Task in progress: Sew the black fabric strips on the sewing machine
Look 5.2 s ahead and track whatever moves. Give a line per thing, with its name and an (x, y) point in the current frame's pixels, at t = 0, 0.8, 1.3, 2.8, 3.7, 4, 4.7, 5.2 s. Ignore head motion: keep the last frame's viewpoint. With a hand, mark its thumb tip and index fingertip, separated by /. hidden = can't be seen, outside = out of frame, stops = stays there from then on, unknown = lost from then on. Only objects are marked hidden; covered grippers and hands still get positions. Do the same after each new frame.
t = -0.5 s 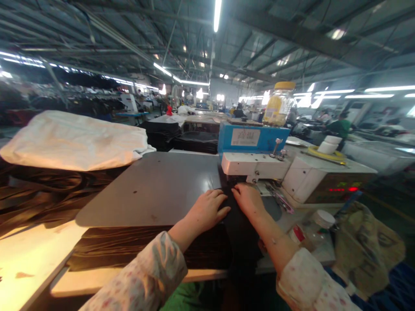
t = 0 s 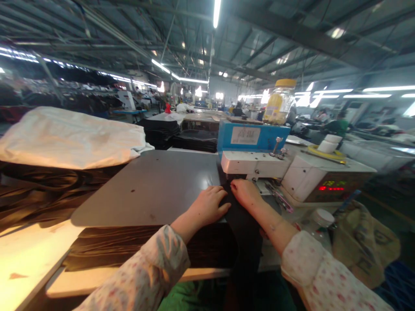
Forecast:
black fabric strip: (246, 242) (246, 237) (246, 234) (239, 222) (234, 210) (233, 207) (227, 195) (216, 177)
left hand: (230, 205)/(228, 196) (228, 200)/(227, 193) (228, 201)/(228, 194) (228, 201)/(229, 194) (228, 201)/(229, 194) (229, 202)/(229, 195) (227, 199)/(229, 194) (225, 197)/(227, 192)

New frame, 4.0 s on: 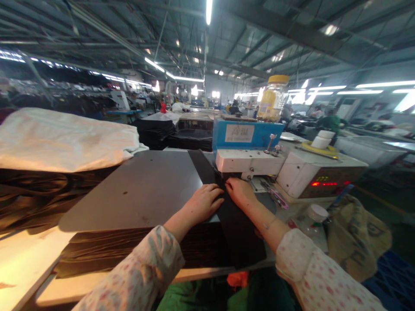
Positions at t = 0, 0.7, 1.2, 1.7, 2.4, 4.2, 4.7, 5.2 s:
black fabric strip: (228, 206) (223, 194) (211, 176) (206, 168) (200, 164) hidden hidden hidden
left hand: (224, 201)/(224, 194) (222, 198)/(224, 192) (220, 196)/(222, 191) (210, 188)/(218, 186) (202, 175)/(204, 174) (52, 276)/(58, 264) outside outside/(10, 275)

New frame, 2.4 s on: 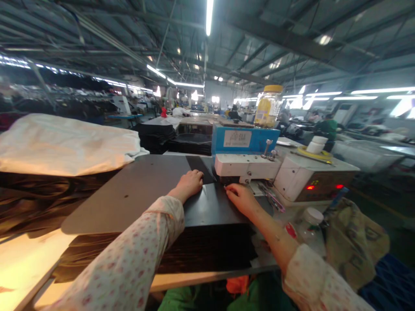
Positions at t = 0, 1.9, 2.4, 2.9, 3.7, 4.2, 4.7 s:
black fabric strip: hidden hidden hidden outside (200, 250) (212, 251) (215, 249)
left hand: (202, 179)/(203, 177) (50, 280)/(57, 268) outside outside/(16, 276) (208, 195)/(210, 184) (201, 185)/(208, 186) (185, 179)/(188, 182)

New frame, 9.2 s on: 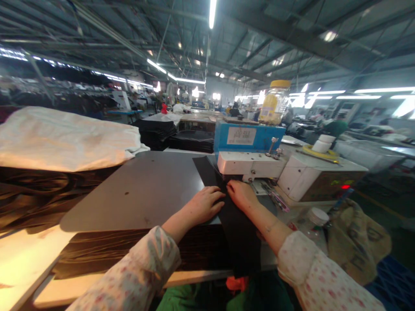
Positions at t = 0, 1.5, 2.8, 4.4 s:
black fabric strip: (236, 220) (226, 199) (206, 171) (163, 265)
left hand: (224, 203)/(226, 197) (223, 203)/(226, 196) (213, 190)/(220, 188) (65, 279)/(83, 264)
right hand: (229, 186)/(228, 188) (228, 186)/(228, 188) (229, 186)/(229, 188) (241, 260)/(228, 258)

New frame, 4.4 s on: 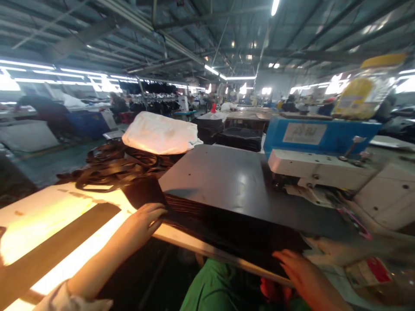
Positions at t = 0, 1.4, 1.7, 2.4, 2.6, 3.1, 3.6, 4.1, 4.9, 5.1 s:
black fabric strip: (52, 252) hidden (155, 209) (295, 247) (292, 244) (288, 240) (293, 238) (293, 236) (289, 233) (288, 230)
right hand: (285, 264)/(269, 257) (262, 239)/(255, 229) (214, 257)/(208, 227) (283, 204)/(295, 217) (282, 197)/(287, 207) (277, 185)/(279, 190) stops

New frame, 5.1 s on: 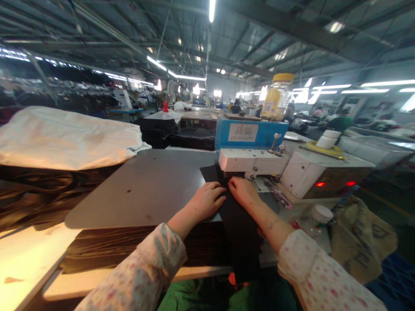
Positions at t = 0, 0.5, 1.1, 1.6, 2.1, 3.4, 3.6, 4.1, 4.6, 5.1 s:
black fabric strip: (241, 226) (239, 220) (235, 214) (232, 208) (228, 200) (211, 173) (208, 170) (205, 165) (201, 166) (196, 219)
left hand: (225, 197)/(226, 190) (225, 198)/(227, 191) (226, 198)/(227, 191) (225, 198)/(227, 191) (226, 197)/(227, 191) (225, 198)/(226, 190) (221, 194)/(225, 188) (213, 184)/(218, 183) (202, 180)/(206, 179) (234, 269)/(238, 258)
right hand: (230, 184)/(229, 186) (230, 183)/(230, 186) (230, 184)/(230, 186) (229, 183)/(230, 186) (230, 183)/(230, 186) (230, 183)/(230, 186) (230, 183)/(230, 186) (230, 183)/(230, 185) (233, 197)/(229, 196) (209, 260)/(204, 262)

